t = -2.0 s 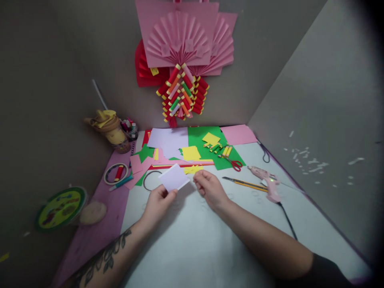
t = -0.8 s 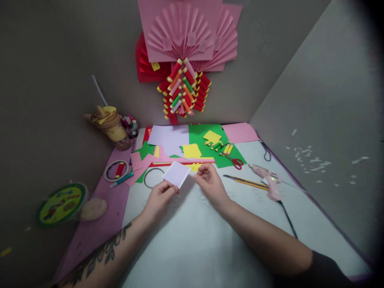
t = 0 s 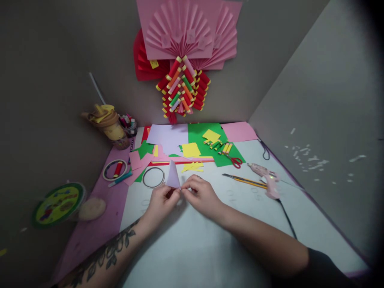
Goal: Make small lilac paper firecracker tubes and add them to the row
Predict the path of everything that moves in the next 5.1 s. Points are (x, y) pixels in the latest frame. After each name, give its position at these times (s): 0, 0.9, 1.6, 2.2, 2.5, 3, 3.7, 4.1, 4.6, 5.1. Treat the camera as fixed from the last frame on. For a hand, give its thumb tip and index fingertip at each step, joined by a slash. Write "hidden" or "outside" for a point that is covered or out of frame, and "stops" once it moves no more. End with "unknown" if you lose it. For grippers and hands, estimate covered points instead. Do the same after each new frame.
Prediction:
small lilac paper square: (173, 177) (175, 179) (180, 177) (190, 189) (186, 189) (184, 201) (186, 201) (187, 205) (184, 188) (188, 187)
left hand: (179, 190)/(177, 198) (179, 193)/(177, 203) (181, 195)/(177, 200) (183, 197)/(182, 198) (174, 183)/(173, 188) (179, 192)/(182, 197) (183, 197)/(185, 199) (183, 195)/(186, 199) (169, 182)/(170, 188) (176, 183)/(176, 188)
right hand: (185, 190)/(181, 193) (186, 191)/(181, 195) (210, 164)/(206, 166) (192, 179)/(193, 171) (192, 182)/(191, 174) (186, 192)/(182, 192) (188, 191)/(184, 195) (189, 190)/(186, 195) (229, 153)/(226, 156) (198, 176)/(196, 164)

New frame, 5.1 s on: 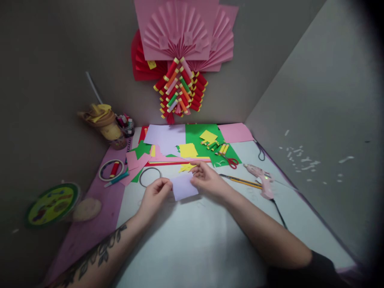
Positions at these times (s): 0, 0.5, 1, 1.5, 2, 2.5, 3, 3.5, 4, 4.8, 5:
thin tape roll: (151, 177) (151, 177) (150, 177) (155, 171) (144, 175) stops
narrow yellow paper strip: hidden hidden hidden hidden (190, 170) (191, 168) (197, 159) (181, 185) (180, 184) (193, 177) (190, 173)
left hand: (172, 183)/(172, 188) (162, 184)/(162, 185) (150, 187)/(151, 189) (156, 178)/(155, 180) (151, 180)/(152, 180) (172, 197)/(185, 191) (171, 194)/(181, 187) (175, 186)/(175, 182) (172, 184)/(172, 188) (171, 196)/(182, 192) (171, 196)/(180, 191)
right hand: (194, 176)/(192, 164) (192, 182)/(191, 175) (190, 184)/(186, 180) (194, 183)/(185, 184) (204, 168)/(200, 166) (199, 170)/(199, 171) (206, 161)/(206, 164) (192, 186)/(193, 186) (183, 185)/(184, 182) (196, 175)/(201, 176) (192, 170)/(197, 171)

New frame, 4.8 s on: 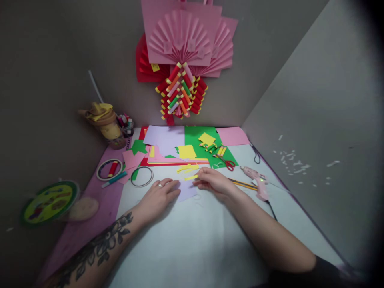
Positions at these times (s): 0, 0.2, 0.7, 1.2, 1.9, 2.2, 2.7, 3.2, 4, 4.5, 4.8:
small lilac paper square: (187, 190) (183, 187) (183, 184) (185, 183) stops
narrow yellow paper strip: (192, 178) (190, 174) (186, 184) (197, 180) (189, 190) stops
left hand: (170, 197)/(181, 192) (171, 196)/(179, 192) (177, 189)/(177, 192) (177, 184)/(179, 184) (177, 191)/(181, 191) stops
right hand: (196, 176)/(200, 177) (192, 171)/(196, 172) (191, 182)/(193, 183) (196, 179)/(198, 181) (188, 190)/(187, 190) stops

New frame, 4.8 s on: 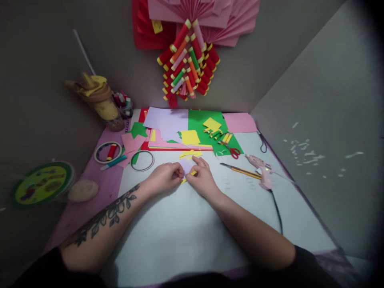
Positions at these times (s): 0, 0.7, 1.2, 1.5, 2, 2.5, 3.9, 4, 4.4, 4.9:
left hand: (180, 179)/(182, 176) (180, 179)/(183, 176) (179, 180)/(183, 176) (179, 179)/(184, 177) (179, 179)/(184, 177) (179, 180)/(184, 177) (178, 180)/(183, 179) (179, 180)/(183, 179) (181, 183)/(184, 182) (176, 186)/(180, 185)
right hand: (189, 176)/(189, 178) (189, 176)/(188, 177) (190, 173)/(190, 175) (192, 172)/(193, 173) (192, 172)/(193, 173) (192, 172)/(193, 174) (190, 172)/(196, 164) (192, 171)/(198, 164) (198, 167)/(202, 163) (187, 174)/(191, 165)

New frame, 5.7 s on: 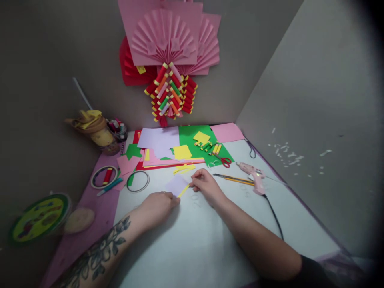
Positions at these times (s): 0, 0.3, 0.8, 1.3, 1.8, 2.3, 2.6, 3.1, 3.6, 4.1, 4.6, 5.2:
small lilac paper square: (177, 186) (179, 185) (183, 203) (180, 188) (180, 188) (181, 188) (180, 190) (181, 188) (181, 188) (180, 188) (180, 188) (178, 186)
narrow yellow paper strip: (185, 190) (187, 190) (183, 188) (176, 180) (176, 180) (178, 180) (176, 181) (177, 182) (177, 182) (175, 181) (175, 180) (171, 180)
narrow yellow paper strip: hidden hidden hidden (181, 172) (179, 171) (182, 170) (187, 172) (182, 183) (190, 180) (199, 176) (194, 181) (189, 187)
left hand: (172, 205)/(177, 205) (177, 204)/(182, 203) (175, 193)/(178, 178) (169, 188)/(170, 179) (168, 189)/(168, 178) (168, 189)/(171, 184) (170, 188)/(172, 186) (178, 192)/(176, 198) (172, 193)/(175, 195) (175, 197)/(175, 195) (173, 193)/(175, 192) (172, 192)/(174, 192)
right hand: (192, 180)/(195, 177) (188, 185)/(189, 178) (185, 194)/(183, 184) (190, 182)/(189, 175) (185, 168)/(179, 168) (190, 172)/(190, 172) (193, 169)/(192, 172) (189, 184)/(190, 175) (190, 179)/(195, 185) (193, 180)/(200, 181) (194, 180)/(195, 178) (186, 187)/(188, 183)

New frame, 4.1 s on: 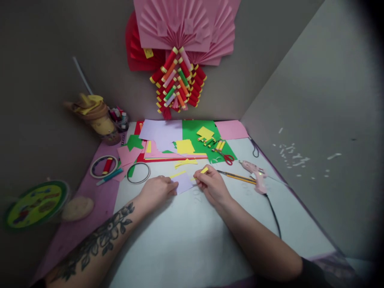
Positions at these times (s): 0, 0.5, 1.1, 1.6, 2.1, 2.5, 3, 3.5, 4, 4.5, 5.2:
narrow yellow paper strip: (203, 171) (197, 176) (191, 181) (185, 185) stops
right hand: (196, 175)/(203, 176) (197, 175)/(198, 173) (188, 181)/(190, 177) (183, 186)/(184, 178) stops

